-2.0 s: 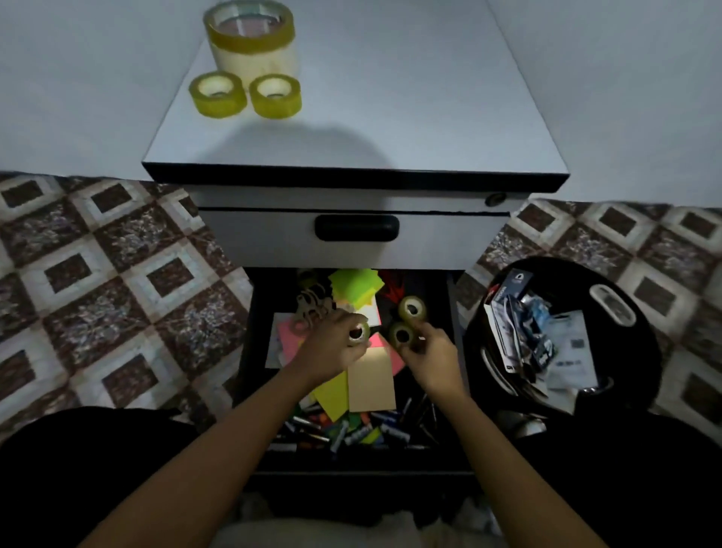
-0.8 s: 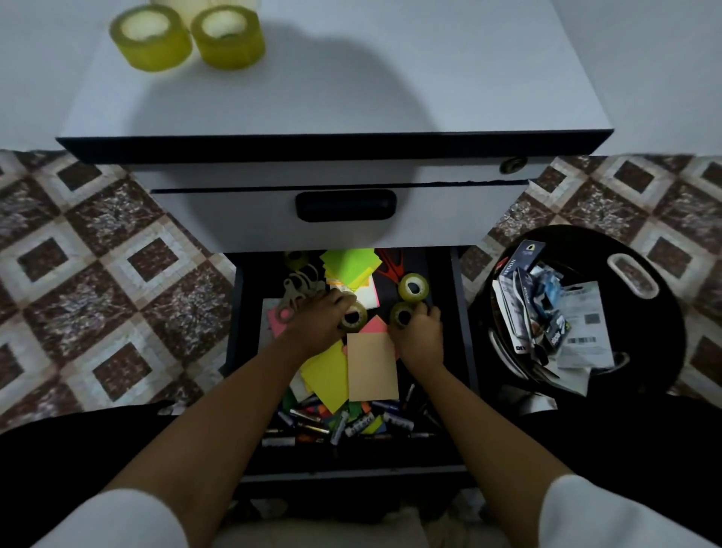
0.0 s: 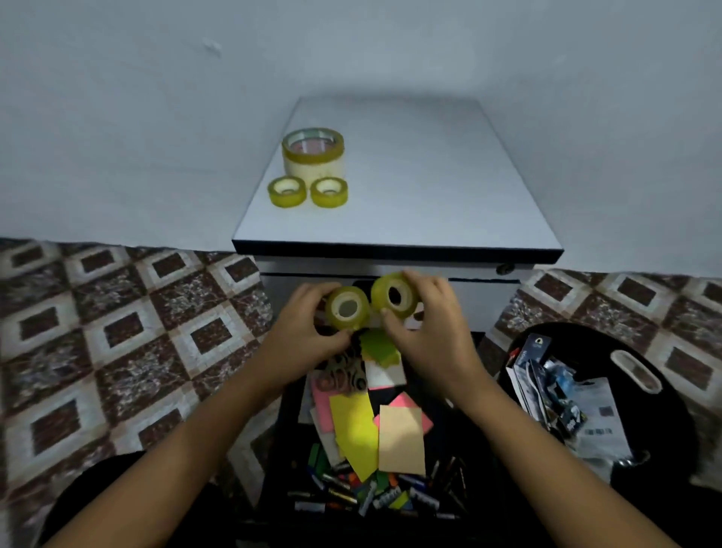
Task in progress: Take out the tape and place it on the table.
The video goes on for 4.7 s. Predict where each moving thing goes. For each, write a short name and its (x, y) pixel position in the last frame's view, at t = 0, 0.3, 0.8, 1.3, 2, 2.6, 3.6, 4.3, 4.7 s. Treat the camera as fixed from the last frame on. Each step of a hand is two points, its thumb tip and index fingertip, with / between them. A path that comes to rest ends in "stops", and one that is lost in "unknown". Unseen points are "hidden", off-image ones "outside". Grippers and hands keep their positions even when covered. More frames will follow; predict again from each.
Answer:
small yellow tape roll: (347, 307) (300, 219) (291, 186) stops
small yellow tape roll: (395, 295) (357, 199) (326, 185) stops
small yellow tape roll: (437, 369) (437, 369) (437, 369) (437, 369) (437, 369) (432, 373) (380, 318) (329, 169) (331, 176)
small yellow tape roll: (340, 338) (340, 338) (340, 338) (340, 338) (340, 338) hidden (338, 327) (287, 171) (291, 175)
left hand: (354, 330)/(343, 286) (308, 232)/(291, 195) (297, 185)/(269, 157) (301, 197)/(274, 155) (356, 388)/(350, 382) (351, 358)/(338, 338) (352, 342)/(329, 306) (300, 174)/(265, 139) (299, 181)/(270, 159)
right hand: (383, 312)/(396, 271) (337, 210)/(355, 176) (314, 186)/(333, 157) (327, 196)/(350, 161) (416, 407)/(430, 384) (425, 379)/(444, 363) (367, 332)/(386, 299) (314, 173)/(335, 133) (318, 188)/(339, 165)

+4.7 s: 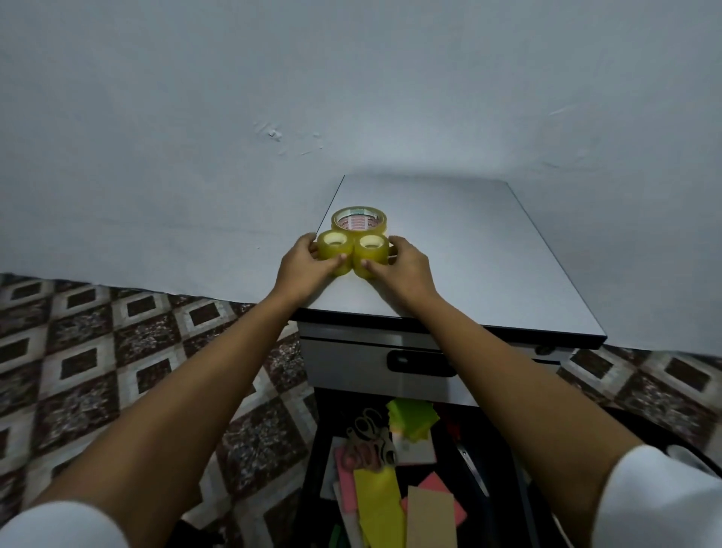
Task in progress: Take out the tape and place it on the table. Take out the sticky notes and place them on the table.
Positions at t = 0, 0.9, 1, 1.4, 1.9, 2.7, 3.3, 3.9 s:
peach rectangular sticky note pad: (431, 519) (431, 519) (431, 519) (428, 528) (433, 543) outside (440, 479) (431, 524)
yellow rectangular sticky note pad: (377, 488) (377, 488) (377, 488) (377, 488) (377, 484) (383, 487) (371, 462) (397, 500)
left hand: (345, 253)/(319, 232) (370, 405)/(357, 375) (378, 445)/(369, 421) (377, 504)/(365, 479) (386, 527)/(372, 497) (374, 514)/(367, 455) (356, 453)/(359, 437) (400, 508)/(406, 517)
right hand: (362, 261)/(381, 239) (412, 402)/(421, 374) (412, 450)/(420, 425) (425, 520)/(434, 484) (427, 540)/(445, 499) (473, 533)/(472, 522) (464, 475)/(458, 461) (449, 541)/(444, 529)

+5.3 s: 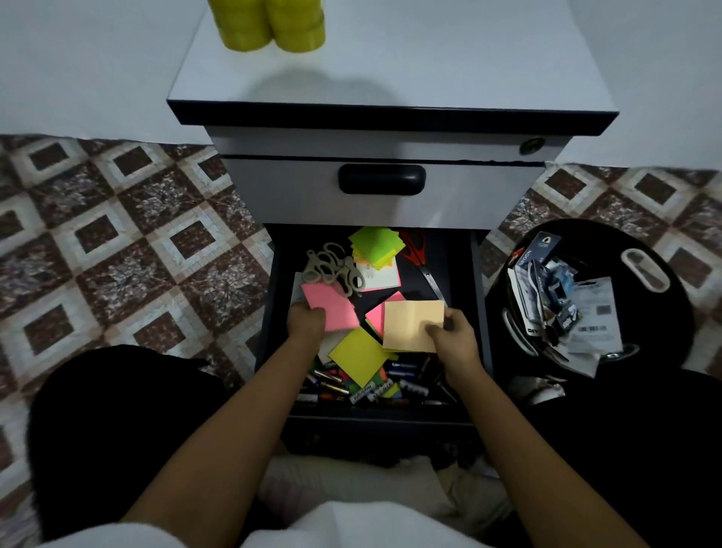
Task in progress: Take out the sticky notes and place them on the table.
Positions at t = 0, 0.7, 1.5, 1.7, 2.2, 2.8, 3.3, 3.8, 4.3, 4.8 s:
peach rectangular sticky note pad: (413, 325) (381, 285) (497, 111) (538, 59) (530, 73) (537, 60) stops
yellow rectangular sticky note pad: hidden hidden (432, 106) (475, 47) (478, 71) hidden hidden hidden hidden hidden
pink rectangular sticky note pad: (331, 306) (346, 309) (467, 166) (505, 115) (516, 109) (526, 97) stops
green-topped sticky note stack: (376, 245) (376, 245) (376, 245) (376, 245) (376, 245) (376, 245) (376, 245) (376, 245) (379, 246) (386, 284)
left hand: (320, 314)/(319, 309) (341, 255)/(359, 262) (454, 87)/(438, 39) (492, 42)/(478, 1) (524, 56)/(478, 36) (504, 85)/(481, 58) (430, 223)/(420, 198) (333, 295)/(328, 279) (330, 316)/(322, 281) (360, 285)/(364, 274)
right hand: (430, 326)/(433, 315) (409, 284)/(400, 264) (555, 101)/(543, 83) (598, 40)/(592, 39) (559, 76)/(598, 40) (560, 93)/(586, 56) (468, 249)/(480, 211) (383, 290)/(384, 262) (377, 276)/(366, 256) (400, 302)/(399, 281)

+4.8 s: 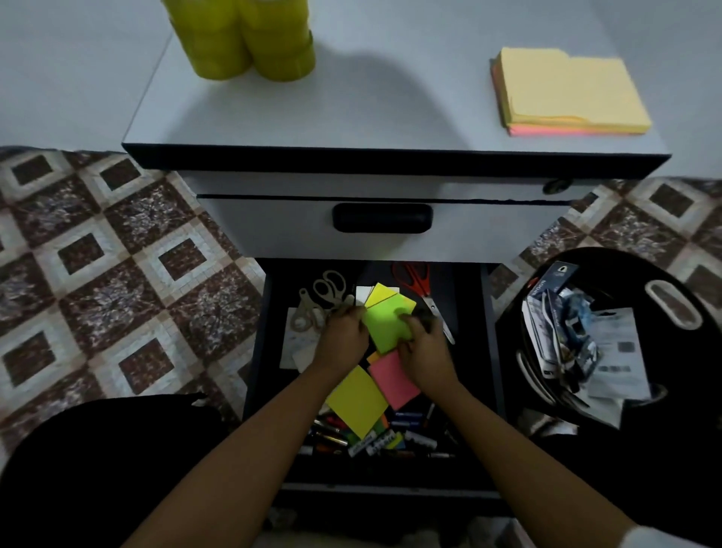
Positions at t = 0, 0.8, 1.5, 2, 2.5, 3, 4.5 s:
green-topped sticky note stack: (388, 321) (390, 314) (411, 378) (410, 385) (407, 356) (483, 267) (558, 5)
left hand: (359, 321)/(363, 307) (362, 317)/(363, 317) (389, 385)/(391, 365) (380, 389)/(398, 386) (375, 354)/(386, 335) (432, 260)/(448, 233) outside
right hand: (403, 340)/(402, 315) (402, 310)/(406, 308) (426, 374)/(432, 353) (424, 381)/(425, 368) (419, 368)/(415, 363) (513, 271)/(504, 271) outside/(613, 8)

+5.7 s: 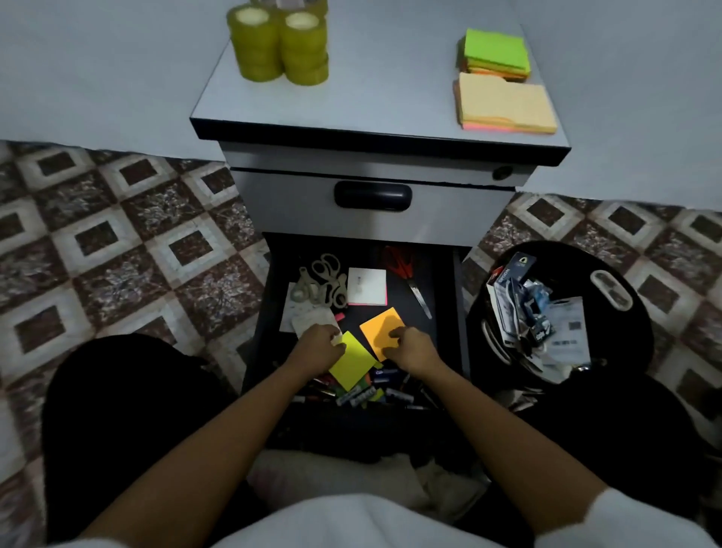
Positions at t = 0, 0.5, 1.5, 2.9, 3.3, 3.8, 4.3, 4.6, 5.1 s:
yellow square sticky note pad: (352, 362) (354, 362) (344, 338) (389, 278) (382, 285) (380, 336) (359, 344) (370, 350) (379, 311)
orange square sticky note pad: (382, 332) (380, 332) (366, 332) (367, 289) (359, 292) (375, 309) (369, 316) (375, 322) (384, 281)
white square pad with pink edge: (367, 286) (367, 286) (367, 286) (357, 271) (354, 271) (349, 303) hidden hidden hidden
off-white rectangular notepad: (316, 324) (316, 324) (316, 324) (323, 324) (321, 322) (322, 340) stops
left hand: (344, 344)/(336, 331) (347, 365)/(334, 338) (341, 342)/(351, 332) (321, 321)/(327, 319) (320, 332)/(326, 329) (336, 294)/(348, 304) (362, 311)/(358, 306) (371, 311)/(367, 304) (366, 273)/(372, 261)
right hand: (385, 349)/(393, 335) (384, 341)/(408, 320) (370, 332)/(375, 328) (366, 285)/(386, 287) (362, 290)/(379, 292) (378, 305)/(378, 303) (362, 350)/(396, 272) (374, 359)/(384, 283) (416, 279)/(425, 251)

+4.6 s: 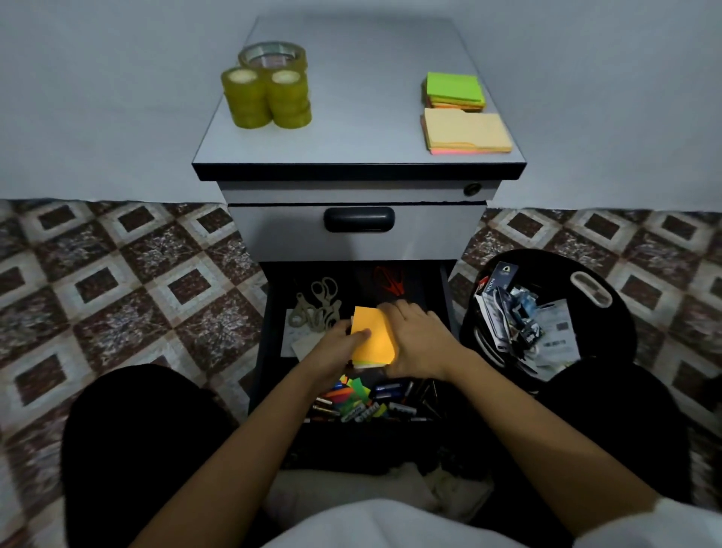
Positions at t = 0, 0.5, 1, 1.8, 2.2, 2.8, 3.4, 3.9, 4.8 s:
yellow square sticky note pad: (370, 364) (374, 324) (411, 212) (462, 68) (452, 92) (455, 89) hidden hidden hidden
orange square sticky note pad: (372, 336) (376, 295) (418, 177) (465, 47) (454, 76) stops
white square pad with pink edge: hidden hidden hidden (459, 72) (450, 100) (455, 95) stops
off-white rectangular notepad: (307, 347) (307, 347) (307, 347) (307, 347) (307, 347) (307, 347) (307, 347) (307, 347) (344, 357)
left hand: (367, 326)/(363, 320) (359, 289)/(364, 278) (394, 176)/(407, 171) (437, 53)/(438, 40) (427, 74)/(423, 72) (425, 72)/(428, 62) (381, 160)/(391, 141) (329, 317)/(327, 308) (308, 355)/(307, 346)
right hand: (374, 370)/(376, 298) (405, 290)/(412, 264) (447, 175)/(458, 144) (490, 54)/(494, 50) (479, 81)/(481, 78) (482, 74)/(475, 77) (426, 160)/(424, 131) (354, 338)/(354, 319) (358, 362)/(363, 362)

